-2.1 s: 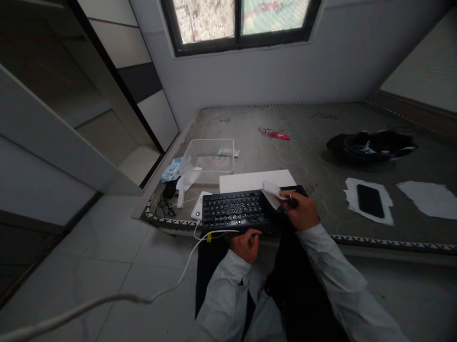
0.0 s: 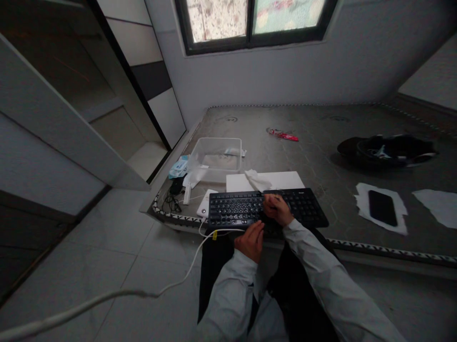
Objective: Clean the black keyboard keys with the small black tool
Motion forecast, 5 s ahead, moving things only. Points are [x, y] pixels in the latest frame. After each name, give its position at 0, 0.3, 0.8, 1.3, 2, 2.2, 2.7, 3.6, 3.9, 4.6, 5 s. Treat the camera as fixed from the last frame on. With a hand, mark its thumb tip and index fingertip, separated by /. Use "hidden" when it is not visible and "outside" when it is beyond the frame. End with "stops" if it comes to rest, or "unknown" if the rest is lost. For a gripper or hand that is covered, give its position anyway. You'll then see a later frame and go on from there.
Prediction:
small black cleaning tool: [270, 209] [269, 210] [272, 209] [273, 209] [269, 211] [269, 211] [275, 225] [294, 230] [291, 221] [284, 213] [285, 214]
left hand: [261, 233]/[264, 224] [261, 232]/[264, 225] [261, 231]/[264, 225] [261, 231]/[264, 225] [261, 232]/[264, 226] [261, 232]/[264, 227] [271, 240]/[254, 217] [268, 240]/[268, 241] [275, 237]/[274, 234] [270, 231]/[267, 220] [272, 229]/[269, 220]
right hand: [270, 197]/[272, 207] [271, 197]/[276, 209] [274, 193]/[280, 207] [275, 194]/[281, 207] [263, 198]/[271, 209] [265, 194]/[272, 205] [272, 227]/[273, 221] [286, 223]/[273, 223] [301, 208]/[291, 219] [295, 198]/[290, 212] [293, 199]/[289, 214]

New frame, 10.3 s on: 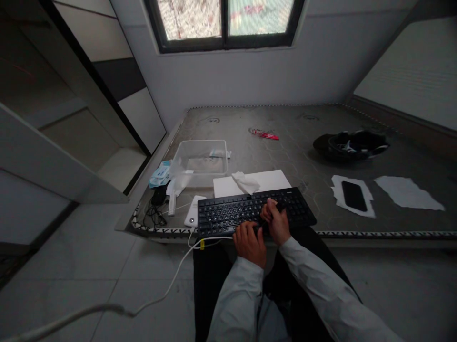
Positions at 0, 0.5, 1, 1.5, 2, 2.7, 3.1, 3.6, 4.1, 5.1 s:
small black cleaning tool: [271, 214] [270, 212] [264, 211] [261, 210] [261, 210] [278, 216] [270, 211] [267, 208] [266, 208] [259, 208]
right hand: [269, 200]/[271, 212] [268, 198]/[266, 215] [259, 197]/[261, 211] [258, 200]/[257, 209] [256, 203]/[255, 211] [285, 200]/[279, 211] [275, 196]/[270, 207] [272, 195]/[268, 206] [270, 195]/[265, 206] [256, 198]/[256, 212]

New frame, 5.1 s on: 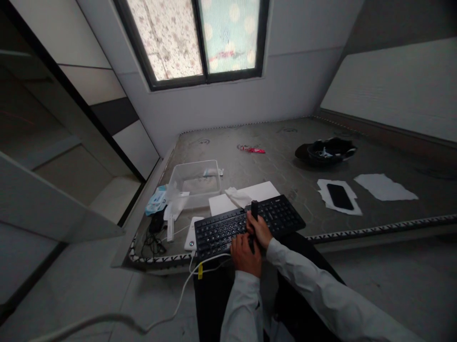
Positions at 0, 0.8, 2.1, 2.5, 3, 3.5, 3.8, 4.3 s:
small black cleaning tool: [253, 221] [254, 222] [265, 226] [267, 227] [267, 225] [265, 223] [265, 224] [261, 222]
right hand: [249, 212]/[251, 226] [249, 213]/[251, 219] [265, 212]/[265, 218] [271, 211]/[269, 221] [269, 210]/[269, 218] [264, 211]/[264, 218] [264, 211]/[265, 217] [256, 213]/[258, 219]

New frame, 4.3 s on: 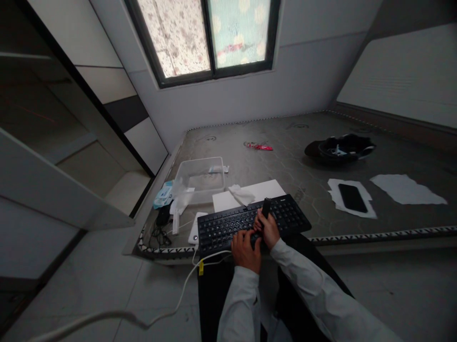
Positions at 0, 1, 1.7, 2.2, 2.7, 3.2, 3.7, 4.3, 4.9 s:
small black cleaning tool: [263, 219] [259, 225] [257, 222] [253, 220] [253, 223] [257, 230] [262, 224] [265, 227] [266, 231]
right hand: [258, 210]/[260, 217] [254, 214]/[253, 221] [252, 214]/[252, 222] [247, 214]/[245, 219] [247, 217]/[244, 218] [251, 222]/[253, 231] [262, 214]/[262, 223] [267, 213]/[267, 224] [262, 222]/[265, 229]

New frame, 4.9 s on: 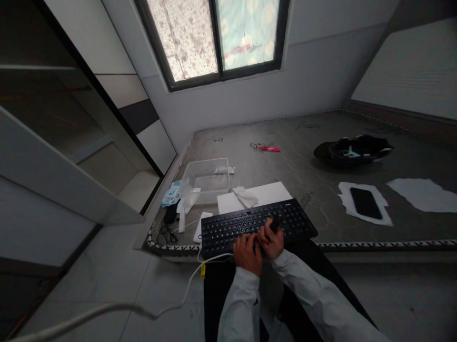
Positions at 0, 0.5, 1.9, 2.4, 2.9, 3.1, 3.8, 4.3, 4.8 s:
small black cleaning tool: [268, 233] [291, 223] [322, 262] [305, 308] [299, 299] [295, 300] [286, 282] [265, 238] [268, 240]
left hand: [255, 244]/[256, 236] [257, 240]/[256, 236] [209, 244]/[208, 237] [216, 254]/[217, 245] [244, 253]/[243, 245] [253, 245]/[252, 238] [255, 241]/[254, 236] [254, 242]/[254, 237] [253, 247]/[252, 238]
right hand: [265, 224]/[267, 231] [277, 220]/[281, 222] [326, 262]/[313, 255] [313, 307]/[295, 296] [295, 294]/[287, 290] [291, 292]/[285, 290] [282, 275]/[275, 270] [259, 238]/[269, 224] [265, 242]/[268, 226]

